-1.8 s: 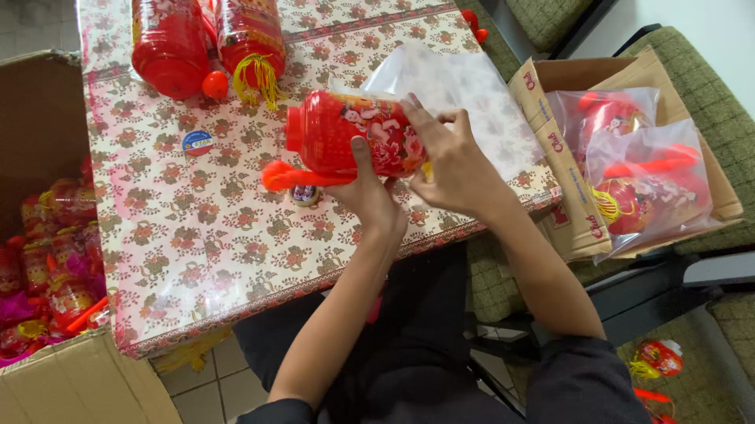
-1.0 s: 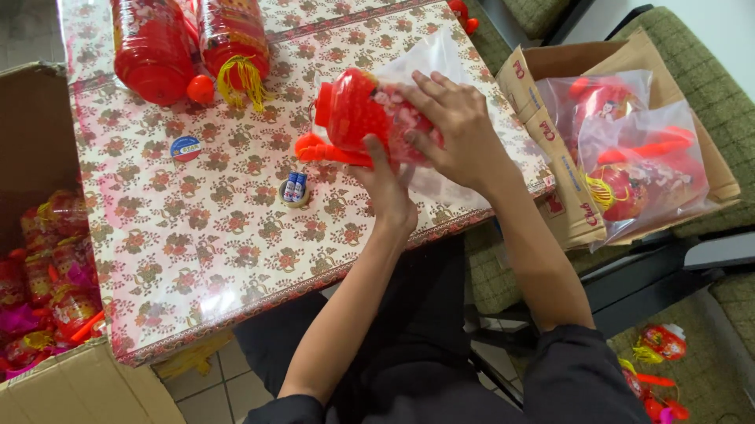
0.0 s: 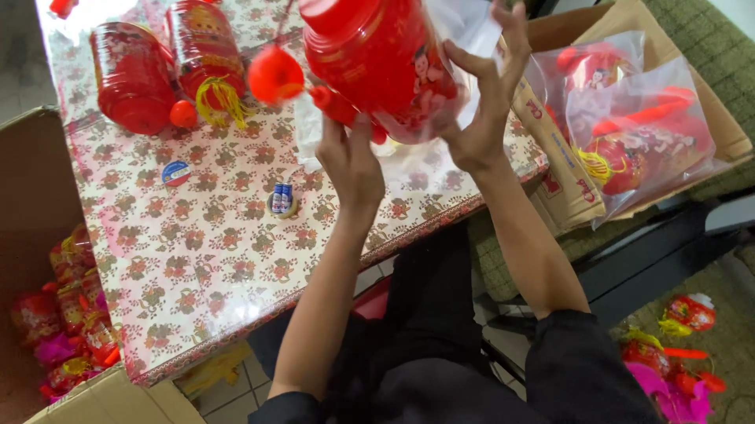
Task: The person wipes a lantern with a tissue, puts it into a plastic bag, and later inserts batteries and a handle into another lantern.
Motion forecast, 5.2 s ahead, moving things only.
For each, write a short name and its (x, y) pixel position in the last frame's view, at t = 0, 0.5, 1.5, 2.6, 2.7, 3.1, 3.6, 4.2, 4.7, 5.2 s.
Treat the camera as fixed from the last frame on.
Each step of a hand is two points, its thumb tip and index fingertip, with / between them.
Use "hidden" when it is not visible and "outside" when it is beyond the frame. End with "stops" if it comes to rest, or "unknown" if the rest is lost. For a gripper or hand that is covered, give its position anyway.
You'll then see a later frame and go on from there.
red plastic lantern: (380, 59) (471, 89) (538, 176) (485, 237) (478, 246) (482, 259) (465, 273) (464, 274) (430, 279) (462, 254)
clear plastic bag: (431, 82) (474, 160) (491, 201) (503, 210) (498, 215) (493, 244) (480, 255) (472, 263) (428, 245) (445, 217)
left hand: (361, 113)/(365, 109) (403, 109)/(373, 47) (456, 191)/(443, 142) (423, 148)/(422, 152) (420, 159)/(415, 162) (422, 280)/(420, 255) (394, 228)/(373, 223) (391, 237)/(387, 195) (361, 202)/(339, 154) (408, 240)/(373, 195)
right hand: (432, 108)/(444, 47) (515, 130)/(532, 67) (613, 166)/(606, 166) (660, 188)/(664, 172) (677, 178)/(661, 173) (619, 287)/(609, 275) (574, 298)/(598, 268) (593, 272)/(615, 264) (497, 242)/(495, 228) (494, 222)/(499, 197)

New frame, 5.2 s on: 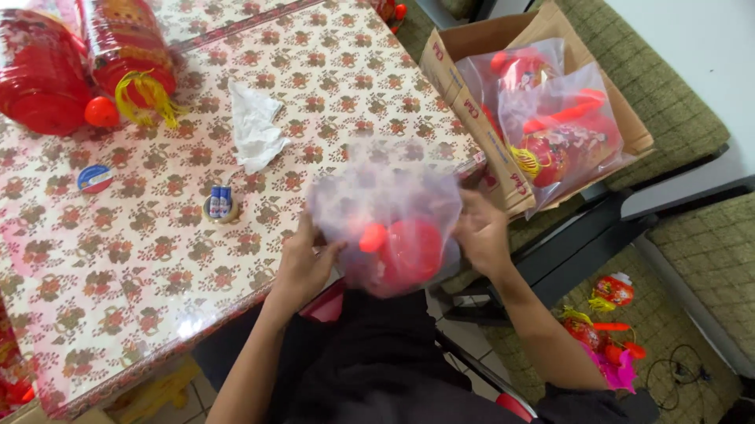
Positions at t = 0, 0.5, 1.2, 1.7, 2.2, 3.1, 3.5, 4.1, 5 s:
red plastic lantern: (405, 253) (384, 226) (422, 237) (388, 182) (385, 200) (479, 119) (531, 59) (529, 79) (516, 82)
clear plastic bag: (387, 218) (366, 150) (390, 158) (360, 122) (373, 194) (467, 121) (528, 60) (532, 76) (514, 76)
red plastic lantern with yellow tassel: (125, 47) (125, 47) (125, 47) (125, 47) (125, 47) (125, 47) (125, 47) (125, 47) (88, 42)
left hand: (352, 243)/(315, 199) (292, 154)/(297, 147) (265, 167)/(265, 177) (277, 172)/(250, 105) (261, 119)/(275, 110) (457, 108)/(371, 28) (537, 49)/outside (506, 105)/(516, 60) (129, 170)/(139, 165)
right hand: (432, 221)/(438, 196) (452, 170)/(449, 164) (523, 111)/(551, 111) (454, 156)/(462, 105) (494, 128)/(482, 118) (553, 69)/(574, 38) (596, 54)/(625, 42) (545, 116)/(538, 85) (91, 40)/(162, 12)

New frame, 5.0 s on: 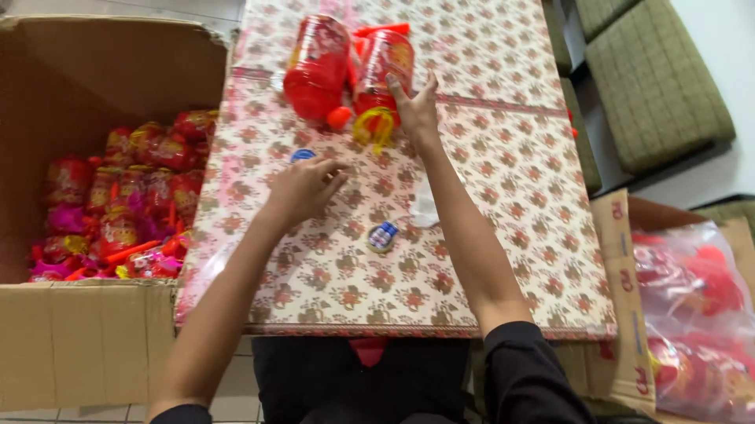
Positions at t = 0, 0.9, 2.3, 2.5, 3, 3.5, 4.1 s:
red plastic lantern with yellow tassel: (382, 73) (526, 125) (500, 183) stops
orange-red lantern handle: (383, 29) (374, 128) (369, 225) (368, 232) (365, 224) (372, 233) (374, 227)
left hand: (349, 174)/(350, 170) (392, 151)/(379, 146) (372, 234)/(364, 223) (373, 233)/(370, 221) (369, 217)/(374, 205) (365, 208)/(354, 229) (372, 217)/(375, 205)
right hand: (389, 77)/(433, 72) (632, 145)/(575, 96) (390, 223)/(388, 210) (388, 228)/(392, 220) (401, 220)/(402, 217) (396, 229)/(402, 211) (400, 225)/(404, 208)

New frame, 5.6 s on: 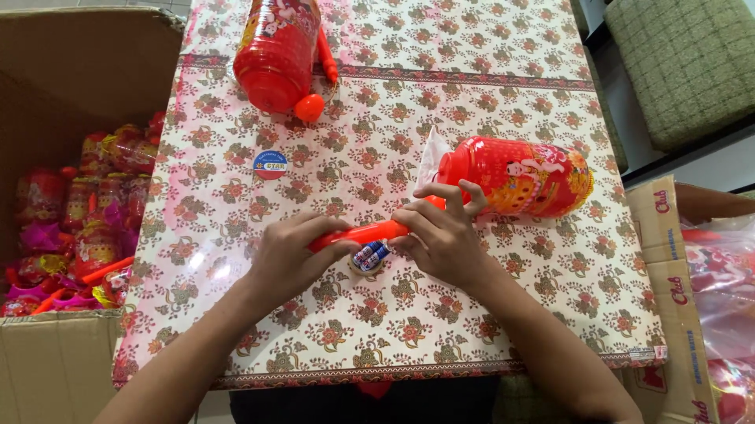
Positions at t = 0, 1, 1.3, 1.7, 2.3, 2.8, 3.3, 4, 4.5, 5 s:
red plastic lantern with yellow tassel: (518, 178) (509, 130) (516, 167) stops
orange-red lantern handle: (357, 236) (324, 208) (327, 207) (326, 207) (329, 222) (338, 227) (356, 240) (339, 246) (356, 236) (358, 239)
blue AA battery: (367, 253) (367, 253) (367, 253) (367, 253) (364, 250) (372, 235) (384, 236) hidden hidden hidden
blue AA battery: (374, 259) (374, 259) (374, 259) (374, 259) (374, 259) (374, 259) (374, 259) (374, 252) (398, 238) (351, 222)
left hand: (355, 245)/(351, 231) (321, 202)/(345, 211) (325, 208)/(344, 218) (331, 210)/(343, 213) (347, 226)/(351, 208) (361, 235)/(366, 210) (372, 250)/(379, 223) (356, 242)/(363, 224) (369, 246)/(374, 220) (371, 254)/(378, 227)
right hand: (389, 243)/(393, 217) (413, 194)/(414, 170) (376, 204)/(367, 185) (373, 221)/(356, 195) (367, 256)/(378, 238) (387, 237)/(390, 230) (388, 243)/(397, 242) (372, 251)/(372, 238) (401, 247)/(416, 244) (374, 267)/(372, 242)

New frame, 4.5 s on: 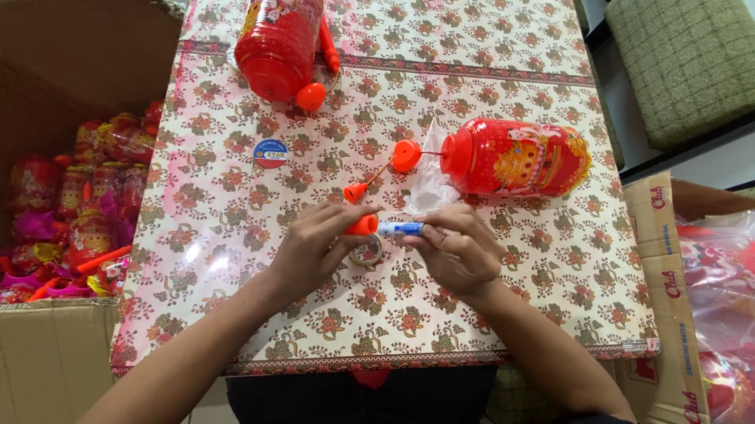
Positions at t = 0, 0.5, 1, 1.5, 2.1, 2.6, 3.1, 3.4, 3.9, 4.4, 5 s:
orange-red lantern handle: (357, 226) (359, 230) (305, 214) (326, 217) (347, 219) (355, 220) (354, 222) (341, 217) (343, 220) (330, 207) (343, 205)
blue AA battery: (400, 228) (353, 212) (307, 195) (333, 207) hidden hidden hidden hidden hidden hidden hidden
left hand: (370, 236)/(376, 211) (372, 245)/(379, 218) (292, 192)/(324, 221) (331, 200)/(340, 229) (345, 230)/(361, 216) (353, 233)/(361, 216) (347, 228)/(358, 217) (344, 227)/(349, 209) (345, 231)/(351, 216) (305, 176)/(323, 208) (325, 199)/(330, 181)
right hand: (403, 237)/(418, 234) (376, 257)/(375, 232) (370, 201)/(364, 186) (370, 197)/(378, 178) (367, 221)/(366, 215) (370, 222)/(367, 208) (373, 226)/(375, 224) (373, 222)/(378, 215) (372, 220)/(370, 209) (370, 216)/(370, 206) (373, 211)/(375, 205)

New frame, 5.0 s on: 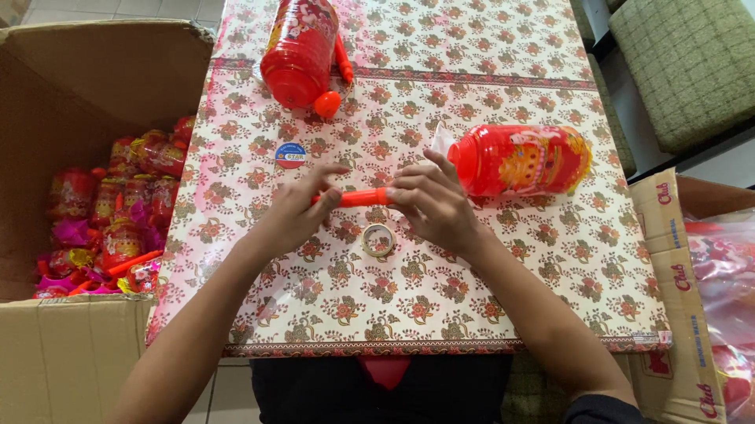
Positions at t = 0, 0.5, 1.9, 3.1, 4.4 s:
red plastic lantern with yellow tassel: (520, 160) (520, 160) (520, 160) (439, 156) (434, 159)
orange-red lantern handle: (356, 198) (352, 198) (360, 200) (335, 184) (329, 182)
left hand: (340, 191)/(345, 177) (352, 210)/(343, 193) (356, 218)/(356, 207) (329, 188)/(357, 177) (320, 179)/(347, 188)
right hand: (384, 203)/(386, 197) (382, 205)/(388, 192) (394, 200)/(412, 171) (487, 146)/(435, 149) (486, 160)/(422, 151)

